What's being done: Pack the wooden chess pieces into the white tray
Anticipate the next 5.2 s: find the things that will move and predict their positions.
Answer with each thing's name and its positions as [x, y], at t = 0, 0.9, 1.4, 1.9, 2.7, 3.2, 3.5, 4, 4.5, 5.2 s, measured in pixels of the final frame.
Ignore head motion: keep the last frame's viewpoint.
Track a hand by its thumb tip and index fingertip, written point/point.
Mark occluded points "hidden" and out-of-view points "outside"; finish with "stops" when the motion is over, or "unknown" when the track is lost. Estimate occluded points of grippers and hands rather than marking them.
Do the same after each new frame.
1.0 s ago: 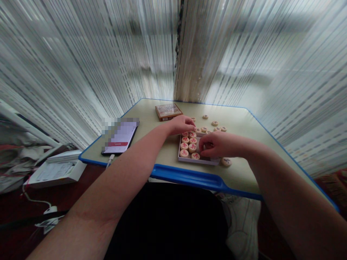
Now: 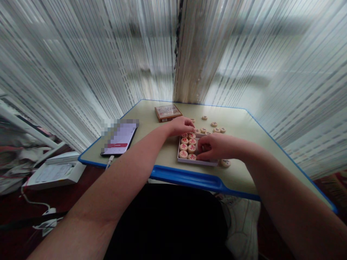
round wooden chess piece with red character: hidden hidden hidden [218, 141] [201, 146] [202, 148] [200, 152] [194, 155] stops
right hand: [198, 158]/[203, 155] [220, 135]/[222, 137] [222, 138]/[220, 140] [218, 138]/[217, 139] [205, 147]/[200, 144] [206, 151]/[202, 146] [204, 155]/[202, 150] [199, 160]/[198, 154] [199, 157]/[196, 154] [199, 145]/[200, 147]

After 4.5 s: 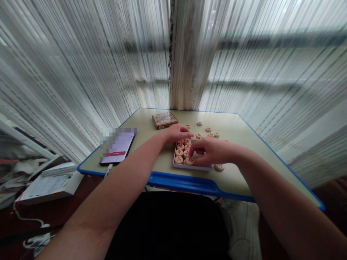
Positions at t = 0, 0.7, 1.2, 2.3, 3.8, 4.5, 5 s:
left hand: [194, 135]/[190, 137] [193, 136]/[190, 137] [188, 134]/[187, 130] [190, 138]/[188, 141] [192, 138]/[190, 141] [193, 133]/[189, 138] [192, 133]/[189, 138]
right hand: [194, 162]/[191, 159] [193, 150]/[195, 152] [219, 131]/[224, 132] [218, 167]/[211, 140] [217, 140]/[211, 134] [219, 132]/[218, 132] [212, 127]/[209, 122]

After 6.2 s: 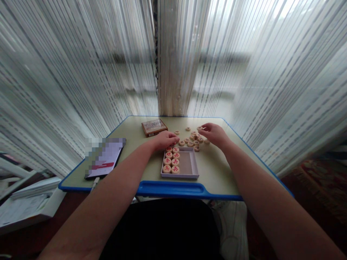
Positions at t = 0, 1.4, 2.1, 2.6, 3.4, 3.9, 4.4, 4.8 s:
left hand: [180, 139]/[177, 143] [177, 134]/[178, 137] [177, 134]/[177, 137] [176, 133]/[177, 137] [178, 132]/[177, 136] [177, 133]/[173, 140] stops
right hand: [199, 131]/[200, 129] [192, 139]/[192, 139] [191, 139]/[190, 138] [196, 139]/[194, 139] [192, 139]/[192, 140] [192, 138]/[192, 136] [195, 136]/[192, 133] [189, 148]/[184, 141]

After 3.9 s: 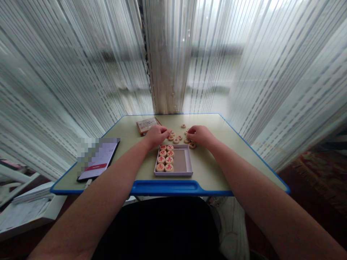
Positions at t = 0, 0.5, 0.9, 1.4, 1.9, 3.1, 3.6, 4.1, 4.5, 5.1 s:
round wooden chess piece with dark character: hidden hidden hidden hidden hidden hidden hidden [174, 137] [178, 133] [183, 169]
left hand: [172, 130]/[168, 138] [171, 131]/[168, 138] [171, 132]/[168, 139] [170, 134]/[167, 140] [170, 134]/[167, 141] [172, 136]/[167, 143] [175, 139]/[171, 145] [176, 135]/[175, 140] [176, 132]/[178, 133] [176, 136]/[176, 137]
right hand: [188, 135]/[188, 133] [190, 133]/[187, 130] [183, 145]/[178, 138] [185, 147]/[184, 147] [186, 149]/[182, 150] [190, 143]/[191, 146] [185, 140]/[185, 139] [183, 137]/[182, 134] [180, 137]/[178, 130] [182, 144]/[180, 142]

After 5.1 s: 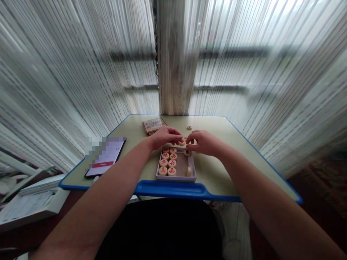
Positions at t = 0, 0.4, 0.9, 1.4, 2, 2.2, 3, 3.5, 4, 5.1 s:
round wooden chess piece with dark character: [189, 171] [189, 171] [180, 167] [189, 150] stops
left hand: [183, 137]/[182, 138] [182, 135]/[180, 137] [181, 132]/[179, 136] [182, 131]/[179, 136] [178, 129]/[177, 136] [174, 130]/[173, 132] [172, 137]/[175, 133] [175, 138]/[175, 136] [176, 139]/[175, 136] [179, 142]/[179, 138]
right hand: [188, 145]/[186, 144] [190, 167]/[183, 163] [183, 169]/[180, 166] [188, 153]/[188, 149] [187, 152]/[186, 149] [193, 139]/[189, 138] [203, 134]/[197, 133] [208, 134]/[203, 130] [200, 134]/[196, 132] [202, 133]/[202, 139]

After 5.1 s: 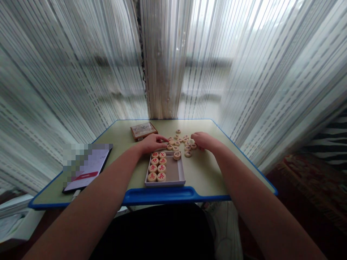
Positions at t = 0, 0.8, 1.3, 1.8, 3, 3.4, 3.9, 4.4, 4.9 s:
left hand: [168, 146]/[169, 143] [168, 143]/[170, 142] [165, 143]/[165, 141] [166, 139]/[165, 143] [165, 135]/[168, 138] [165, 136]/[169, 139] [168, 137]/[171, 142] stops
right hand: [191, 137]/[190, 142] [188, 145]/[185, 143] [186, 144]/[182, 144] [187, 144]/[185, 144] [182, 139]/[179, 138] [182, 140]/[178, 140] [191, 137]/[186, 135] [189, 139]/[185, 138] [181, 136]/[178, 130]

